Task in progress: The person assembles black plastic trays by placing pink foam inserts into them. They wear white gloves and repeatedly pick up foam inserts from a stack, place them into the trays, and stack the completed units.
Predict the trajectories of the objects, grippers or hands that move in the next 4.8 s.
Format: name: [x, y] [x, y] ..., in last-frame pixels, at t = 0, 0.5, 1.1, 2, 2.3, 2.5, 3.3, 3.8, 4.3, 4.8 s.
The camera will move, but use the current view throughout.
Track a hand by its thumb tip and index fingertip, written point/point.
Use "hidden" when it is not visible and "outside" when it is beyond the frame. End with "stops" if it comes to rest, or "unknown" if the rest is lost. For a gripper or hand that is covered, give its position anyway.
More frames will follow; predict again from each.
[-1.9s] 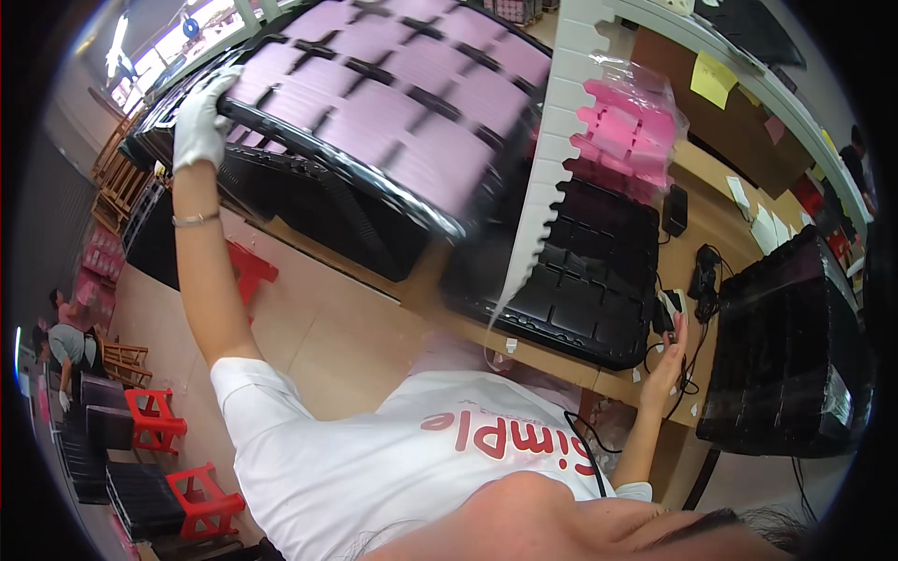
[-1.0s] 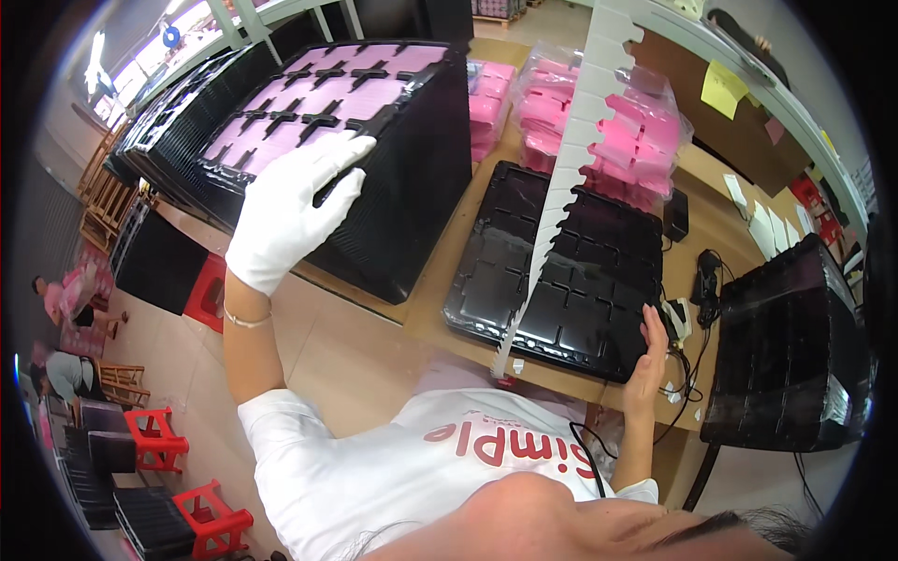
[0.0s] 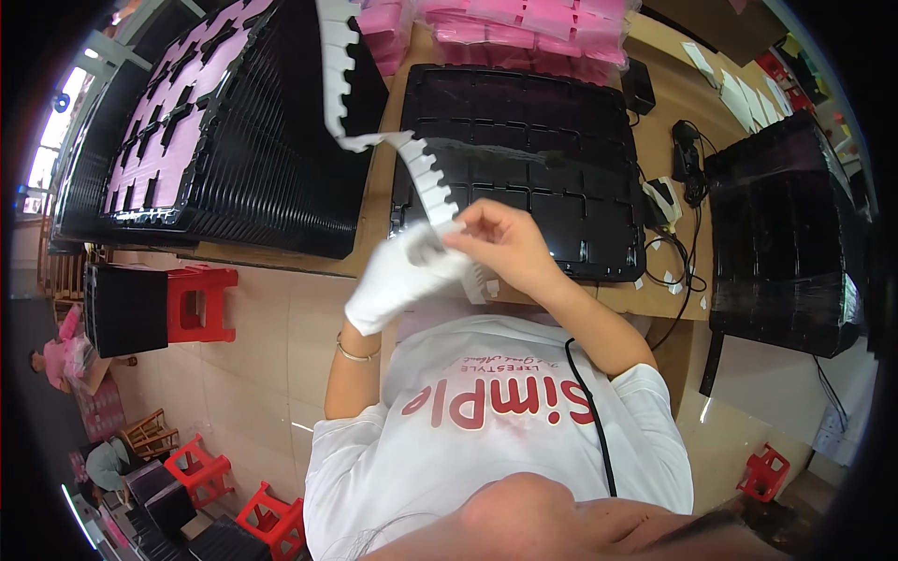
long white strip of adhesive tabs: [400, 140] [377, 148] [343, 140] [383, 140] [351, 146] [354, 151] [339, 167] [338, 167] [374, 156] [378, 121]
small white adhesive tab: hidden [454, 262] [443, 103] [439, 99] [479, 196] hidden hidden hidden hidden hidden
small white adhesive tab: hidden hidden hidden hidden hidden [431, 252] [433, 224] [453, 241] hidden hidden
small white adhesive tab: hidden hidden hidden hidden hidden hidden hidden hidden [420, 251] [602, 111]
left hand: [444, 242]/[448, 228] [393, 206]/[400, 205] [394, 208]/[398, 203] [402, 213]/[406, 213] [390, 211]/[397, 208] [381, 210]/[388, 209] [375, 232]/[377, 225] [379, 233]/[381, 226] [376, 223]/[379, 219] [408, 209]/[411, 211]
right hand: [449, 238]/[450, 234] [461, 273]/[462, 257] [455, 101]/[454, 97] [447, 93]/[447, 94] [470, 177]/[458, 188] [442, 260]/[442, 249] [440, 221]/[452, 212] [447, 247]/[445, 242] [433, 260]/[438, 251] [604, 109]/[607, 109]

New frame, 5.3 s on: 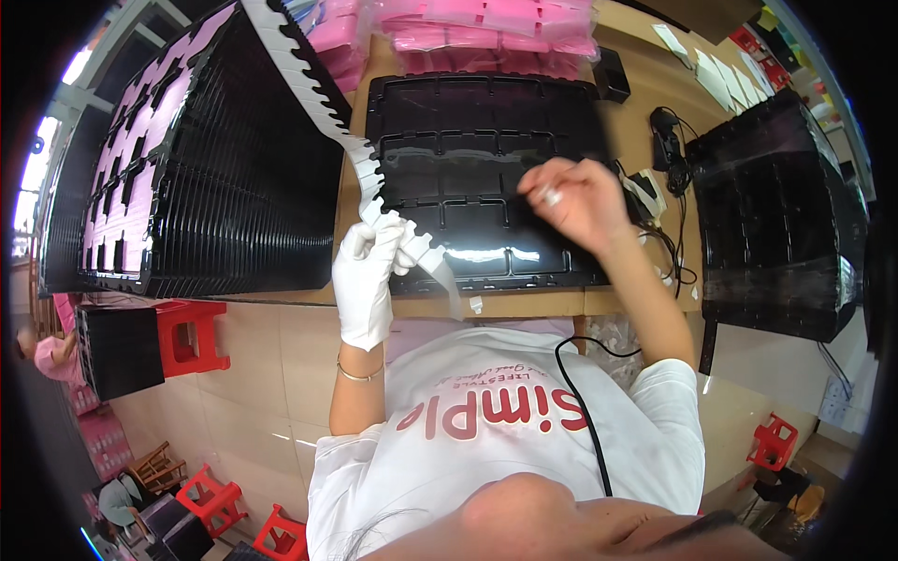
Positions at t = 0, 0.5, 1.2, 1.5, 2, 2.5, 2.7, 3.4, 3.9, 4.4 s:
long white strip of adhesive tabs: [354, 147] [480, 117] [367, 64] [362, 69] [379, 88] [449, 122] [426, 131] [336, 229] [315, 211] [300, 245]
small white adhesive tab: hidden hidden hidden hidden hidden hidden hidden [553, 206] [616, 276] [587, 242]
left hand: [394, 228]/[395, 232] [450, 188]/[456, 181] [530, 76]/[530, 78] [536, 64]/[535, 63] [554, 66]/[562, 60] [553, 41]/[562, 47] [566, 54]/[564, 53] [546, 177]/[535, 182] [453, 319]/[461, 314] [492, 349]/[483, 341]
right hand: [572, 167]/[547, 180] [531, 261]/[523, 248] [583, 120]/[573, 111] [583, 123]/[569, 112] [583, 122]/[562, 109] [600, 104]/[585, 97] [615, 98]/[598, 93] [562, 207]/[560, 205] [626, 279]/[629, 274] [593, 240]/[600, 235]

